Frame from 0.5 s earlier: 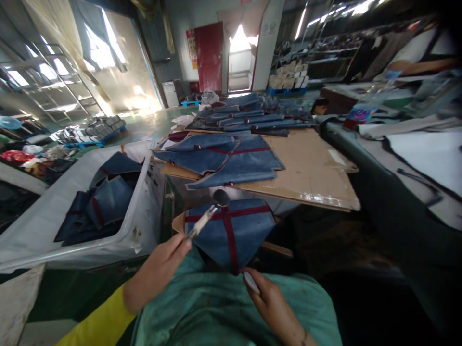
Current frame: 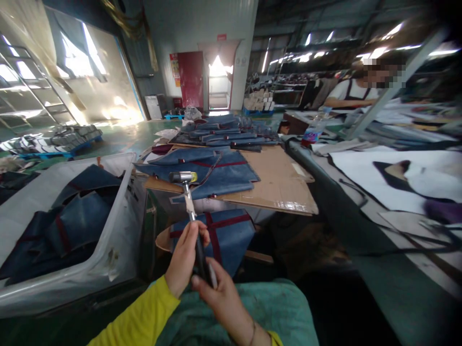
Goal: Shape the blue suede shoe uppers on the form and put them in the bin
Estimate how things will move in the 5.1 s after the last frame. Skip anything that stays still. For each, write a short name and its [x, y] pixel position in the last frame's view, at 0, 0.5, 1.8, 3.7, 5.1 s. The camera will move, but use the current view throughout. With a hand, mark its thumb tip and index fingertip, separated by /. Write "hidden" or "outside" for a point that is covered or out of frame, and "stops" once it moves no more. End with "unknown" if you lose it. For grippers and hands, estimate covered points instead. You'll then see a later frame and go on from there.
black-handled mallet: [193, 221] [271, 179] stops
blue suede upper with red stripes: [218, 237] [215, 240] hidden [38, 235] [38, 235]
blue suede upper with red stripes: [180, 165] [180, 165] [180, 165] [159, 188] [210, 236]
left hand: [197, 222]/[206, 227] [216, 239]/[220, 226] unknown
right hand: [193, 282]/[194, 272] [273, 196]/[276, 199] [206, 225]/[197, 216] [213, 165]/[227, 170] [255, 236]/[250, 229]

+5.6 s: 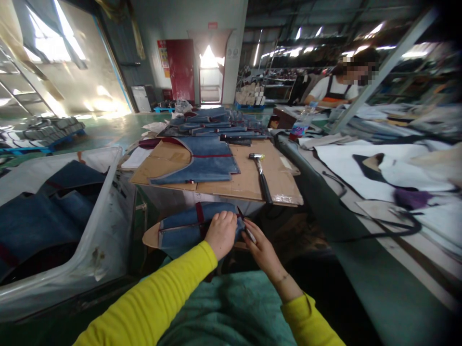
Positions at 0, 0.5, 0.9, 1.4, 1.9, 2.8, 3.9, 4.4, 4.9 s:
blue suede upper with red stripes: [200, 231] [199, 229] [197, 228] [191, 230] [196, 232] [193, 230] [192, 228] [186, 231] [195, 230]
left hand: [238, 225]/[238, 219] [237, 234]/[235, 219] [219, 233]/[221, 222] [193, 239]/[196, 226] [189, 252]/[193, 232] [192, 235]/[197, 231] [172, 246]/[177, 231] [141, 254]/[145, 239] [164, 249]/[167, 235]
right hand: [244, 233]/[240, 222] [242, 222]/[238, 212] [229, 230]/[223, 218] [202, 234]/[196, 222] [206, 234]/[199, 225] [203, 229]/[197, 231] [185, 239]/[177, 228] [150, 246]/[146, 237] [191, 238]/[181, 230]

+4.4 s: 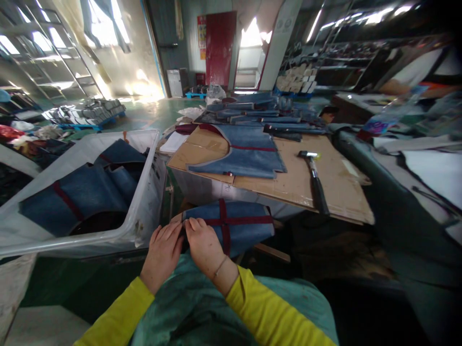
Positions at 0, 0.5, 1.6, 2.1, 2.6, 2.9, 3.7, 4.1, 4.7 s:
black-handled mallet: [315, 178] [315, 178] [315, 178] [318, 175] [286, 250] [237, 233] [223, 238] [222, 244] [217, 238]
blue suede upper with red stripes: [226, 227] [238, 228] [243, 226] [245, 231] [245, 235] stops
left hand: [180, 239]/[184, 225] [203, 239]/[206, 226] [250, 235]/[250, 226] [247, 247]/[252, 229] [296, 279]/[292, 273] [228, 272]/[226, 254] [206, 262]/[209, 252] [206, 259]/[209, 250] [203, 256]/[205, 247]
right hand: [189, 234]/[185, 223] [232, 235]/[221, 224] [288, 225]/[281, 214] [318, 195]/[322, 194] [274, 309]/[270, 280] [251, 314]/[243, 294] [248, 308]/[239, 295] [251, 306]/[242, 295] [255, 307]/[245, 297]

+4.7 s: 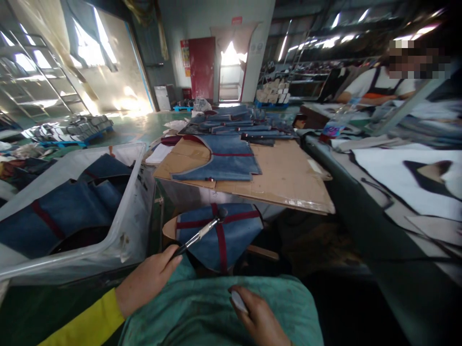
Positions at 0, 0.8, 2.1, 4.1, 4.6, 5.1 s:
black-handled mallet: [196, 236] [219, 233] [182, 157] [178, 163] stops
blue suede upper with red stripes: [219, 232] [219, 232] [221, 228] [67, 217] stops
blue suede upper with red stripes: [228, 159] [228, 159] [228, 159] hidden [170, 178] [226, 237]
left hand: [183, 254]/[187, 247] [204, 251]/[204, 247] [182, 164]/[183, 160] unknown
right hand: [237, 299]/[228, 292] [241, 301]/[233, 290] [259, 213]/[257, 207] unknown

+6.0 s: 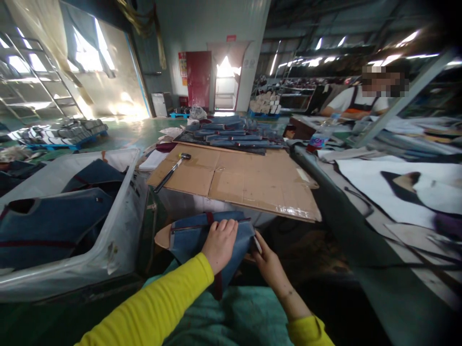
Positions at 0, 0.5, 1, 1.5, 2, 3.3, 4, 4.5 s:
left hand: [232, 236]/[239, 223] [248, 232]/[248, 223] [241, 230]/[243, 223] [220, 233]/[225, 226] [200, 242]/[206, 228] [205, 234]/[209, 232] [204, 237]/[210, 229] [190, 242]/[198, 230]
right hand: [255, 251]/[253, 229] [261, 245]/[262, 225] [251, 226]/[245, 218] [232, 234]/[226, 222] [217, 235]/[212, 226] [215, 229]/[212, 232] [215, 229]/[207, 223] [207, 233]/[199, 228]

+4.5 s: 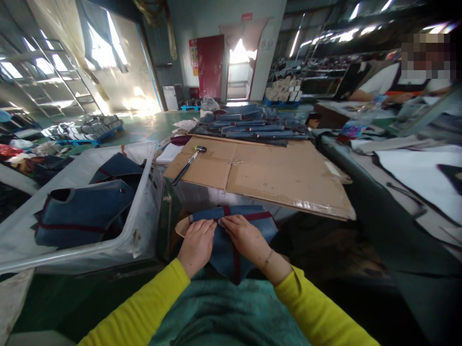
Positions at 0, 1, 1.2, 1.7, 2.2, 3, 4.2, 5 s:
black-handled mallet: [188, 163] [188, 163] [188, 163] [191, 160] [211, 217] [218, 220] [203, 235] [189, 202]
left hand: [212, 234]/[220, 224] [185, 231]/[190, 226] [187, 196]/[188, 192] [193, 170]/[189, 168] [188, 237]/[191, 237] [201, 246]/[203, 245] [184, 251]/[188, 247] [174, 223]/[177, 218]
right hand: [229, 227]/[220, 222] [200, 228]/[194, 224] [211, 228]/[203, 223] [236, 224]/[229, 215] [257, 242]/[251, 228] [264, 248]/[257, 233] [262, 249]/[256, 233] [264, 246]/[260, 229]

